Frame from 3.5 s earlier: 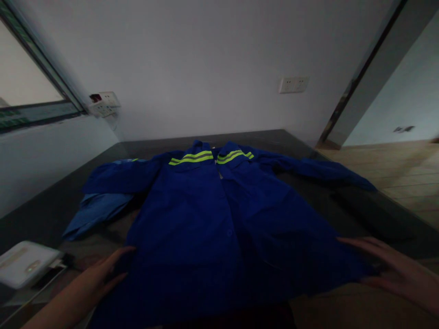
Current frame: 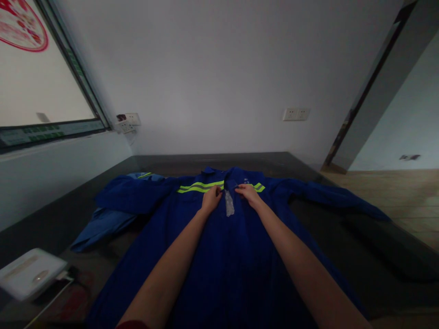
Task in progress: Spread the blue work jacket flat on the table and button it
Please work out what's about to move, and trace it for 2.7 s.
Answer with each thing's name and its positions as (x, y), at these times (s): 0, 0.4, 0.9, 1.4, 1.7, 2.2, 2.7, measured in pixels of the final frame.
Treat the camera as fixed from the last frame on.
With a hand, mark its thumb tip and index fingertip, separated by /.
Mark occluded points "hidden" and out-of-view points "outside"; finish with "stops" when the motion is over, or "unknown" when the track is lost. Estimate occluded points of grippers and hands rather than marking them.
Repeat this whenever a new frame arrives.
right hand: (234, 191)/(234, 190) (226, 189)/(227, 189) (226, 187)/(224, 186) (229, 186)/(225, 184) (227, 190)/(222, 186) stops

